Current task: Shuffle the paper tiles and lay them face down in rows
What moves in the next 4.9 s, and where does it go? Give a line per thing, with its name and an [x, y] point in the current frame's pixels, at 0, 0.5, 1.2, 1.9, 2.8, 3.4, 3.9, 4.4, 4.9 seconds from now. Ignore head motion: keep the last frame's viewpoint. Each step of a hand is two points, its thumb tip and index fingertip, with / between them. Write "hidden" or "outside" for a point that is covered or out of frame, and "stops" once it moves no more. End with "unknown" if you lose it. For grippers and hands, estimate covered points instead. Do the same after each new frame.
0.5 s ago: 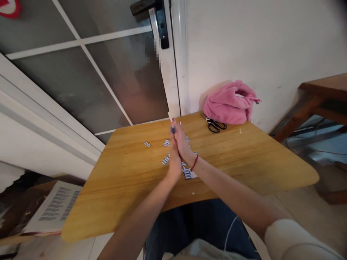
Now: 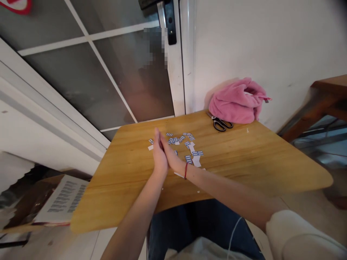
blue and white paper tiles: [184, 147] [184, 147] [185, 157] [185, 157] [188, 159] [186, 154] stops
left hand: [156, 138]/[157, 129] [167, 139]/[166, 128] [176, 144]/[172, 138] [178, 147]/[182, 141] [188, 162]/[182, 141] [189, 158]/[184, 141] [189, 158]/[185, 143] unknown
right hand: [154, 142]/[144, 137] [166, 127]/[159, 119] [177, 137]/[176, 135] [192, 174]/[193, 152] [206, 142]/[202, 137] [195, 134]/[190, 133] [185, 137]/[180, 135] [187, 136]/[180, 137] [187, 136]/[182, 137]

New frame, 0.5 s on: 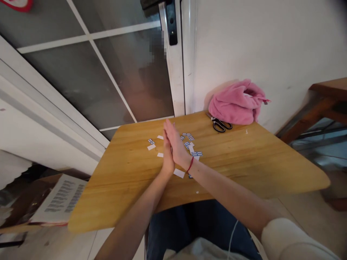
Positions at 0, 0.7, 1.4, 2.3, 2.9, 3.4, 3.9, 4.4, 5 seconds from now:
blue and white paper tiles: [188, 149] [185, 157] [186, 157] [188, 159] [186, 154] [185, 153] [184, 155] [183, 154] [186, 158]
left hand: [168, 138]/[167, 127] [176, 144]/[172, 138] [178, 147]/[183, 141] [188, 162]/[183, 141] [189, 159]/[185, 141] [189, 158]/[185, 143] unknown
right hand: [167, 126]/[160, 119] [178, 137]/[176, 135] [192, 174]/[193, 152] [207, 142]/[203, 138] [195, 134]/[190, 133] [186, 137]/[180, 135] [187, 136]/[181, 137] [188, 136]/[183, 137] [193, 136]/[188, 135]

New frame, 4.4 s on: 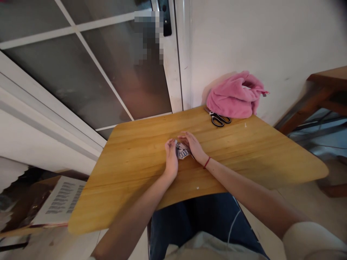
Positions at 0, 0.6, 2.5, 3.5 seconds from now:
blue and white paper tiles: [182, 150] [185, 155] stops
left hand: [172, 142]/[172, 139] [174, 141]/[176, 138] [176, 144]/[177, 142] [186, 163]/[187, 153]

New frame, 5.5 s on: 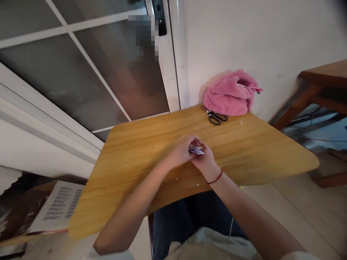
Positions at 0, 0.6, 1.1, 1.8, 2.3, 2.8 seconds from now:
blue and white paper tiles: [196, 149] [195, 152] [209, 151] [200, 157] [185, 117] [169, 91]
left hand: [197, 153]/[201, 146] [196, 150]/[194, 138] [180, 161]/[178, 156] [202, 151]/[203, 146] [191, 111]/[190, 98] [172, 85]/[170, 57]
right hand: [196, 141]/[197, 141] [196, 147]/[192, 141] [207, 144]/[203, 136] unknown

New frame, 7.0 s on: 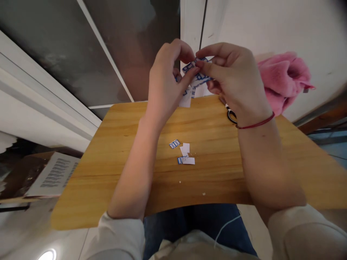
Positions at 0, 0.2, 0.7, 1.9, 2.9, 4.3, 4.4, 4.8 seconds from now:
blue and white paper tiles: [195, 76] [196, 74] [193, 78] [185, 147] [191, 145] [190, 140] [191, 143] [190, 148]
left hand: [212, 65]/[196, 65] [209, 59]/[197, 64] [200, 66]/[192, 69] [167, 46]/[173, 41] [187, 155]/[190, 139] [164, 85]/[167, 73] [163, 81]/[164, 74] [153, 69]/[155, 70]
right hand: [198, 64]/[195, 59] [201, 60]/[194, 51] [198, 70]/[193, 65] [265, 26]/outside [192, 152]/[188, 143] [216, 72]/[206, 72] [220, 66]/[209, 69] [234, 62]/[241, 82]

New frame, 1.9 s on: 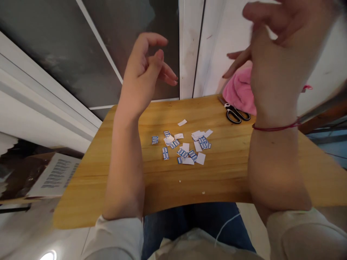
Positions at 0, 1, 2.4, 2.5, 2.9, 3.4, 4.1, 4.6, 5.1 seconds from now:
blue and white paper tiles: [184, 147] [190, 146] [189, 140] [189, 143] [188, 148] [187, 148] [189, 143] [190, 139] [192, 146]
left hand: [165, 50]/[172, 44] [186, 155]/[189, 139] [163, 86]/[166, 76] [162, 83]/[162, 76] [152, 72]/[154, 72] [153, 106]/[154, 98] [187, 148]/[191, 132] [179, 125]/[183, 121] [139, 113]/[141, 97]
right hand: [258, 31]/outside [191, 152]/[187, 143] [213, 74]/[204, 74] [217, 69]/[207, 71] [231, 64]/[238, 83] [225, 95]/[226, 104] [186, 146]/[181, 140] [197, 123]/[193, 121] [255, 95]/[238, 90]

